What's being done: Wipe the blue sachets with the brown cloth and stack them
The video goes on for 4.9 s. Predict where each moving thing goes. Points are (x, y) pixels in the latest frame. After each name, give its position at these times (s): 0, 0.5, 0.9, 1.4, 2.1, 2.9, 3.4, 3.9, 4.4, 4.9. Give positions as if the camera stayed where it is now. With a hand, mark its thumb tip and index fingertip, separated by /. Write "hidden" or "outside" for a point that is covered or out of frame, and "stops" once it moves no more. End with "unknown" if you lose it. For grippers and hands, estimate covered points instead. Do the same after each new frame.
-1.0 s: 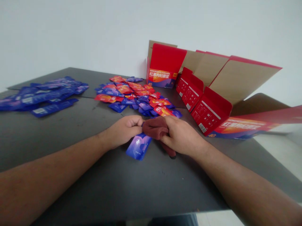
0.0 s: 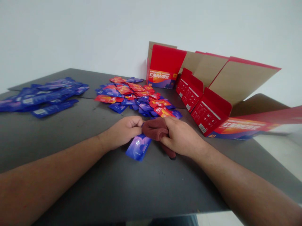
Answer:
blue sachet: (142, 140) (142, 139) (142, 140) (142, 140) (144, 138) (146, 126) (145, 130) (146, 125) (145, 129) (146, 126)
brown cloth: (157, 131) (157, 131) (157, 130) (157, 130) (158, 129) (151, 141) (148, 149) (151, 138) (149, 145) (151, 140)
left hand: (145, 130)/(140, 132) (145, 130)/(140, 132) (145, 131)/(140, 132) (145, 131)/(141, 132) (144, 128)/(140, 131) (144, 123)/(139, 127) stops

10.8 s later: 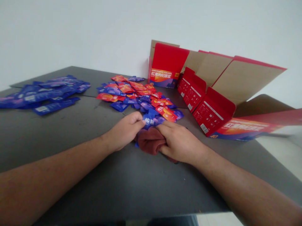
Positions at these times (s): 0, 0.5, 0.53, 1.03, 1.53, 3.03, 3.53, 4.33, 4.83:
blue sachet: (148, 127) (146, 136) (147, 134) (146, 137) (150, 126) (151, 132) (144, 138) (148, 128) (150, 123)
brown cloth: (152, 141) (159, 130) (161, 127) (159, 130) (173, 118) (168, 120) (158, 134) (148, 149) (153, 139)
right hand: (161, 142)/(158, 136) (165, 133)/(163, 128) (166, 132)/(163, 126) (165, 134)/(161, 128) (168, 115)/(167, 109) (169, 124)/(167, 117) (164, 136)/(163, 132) (158, 145)/(157, 140) (159, 142)/(159, 137)

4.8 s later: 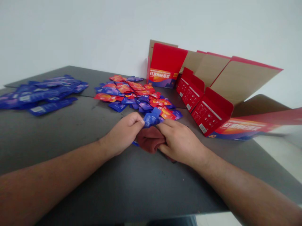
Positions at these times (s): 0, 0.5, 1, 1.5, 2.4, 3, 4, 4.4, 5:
blue sachet: (148, 124) (147, 127) (146, 129) (142, 138) (144, 138) (145, 137) (144, 138) (145, 133) (142, 138)
brown cloth: (151, 139) (149, 144) (147, 150) (157, 132) (158, 130) (159, 129) (158, 131) (161, 127) (157, 133)
right hand: (158, 143)/(157, 138) (157, 145)/(156, 140) (157, 146)/(155, 140) (162, 137)/(161, 132) (165, 133)/(163, 127) (165, 131)/(163, 125) (165, 133)/(163, 127) (164, 132)/(163, 125) (164, 135)/(164, 130)

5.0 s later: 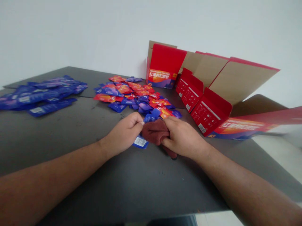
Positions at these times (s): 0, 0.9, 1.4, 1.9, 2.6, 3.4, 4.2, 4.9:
blue sachet: (142, 138) (148, 120) (145, 128) (147, 122) (147, 122) (146, 123) stops
brown cloth: (157, 133) (156, 134) (151, 144) (155, 136) (155, 136) (155, 137) (152, 142) (153, 142)
right hand: (164, 135)/(163, 130) (163, 136)/(162, 131) (161, 142)/(159, 138) stops

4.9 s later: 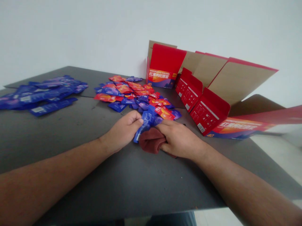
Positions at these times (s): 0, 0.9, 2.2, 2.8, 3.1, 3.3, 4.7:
blue sachet: (145, 124) (144, 122) hidden (145, 131) (145, 132) (146, 133) (143, 138)
brown cloth: (153, 141) (152, 140) (157, 129) (160, 125) (161, 124) (162, 123) (156, 133)
right hand: (162, 140)/(158, 135) (160, 139)/(159, 135) (163, 133)/(162, 129) (164, 129)/(162, 123) (164, 128)/(162, 121) (164, 127)/(162, 118) (162, 135)/(161, 129)

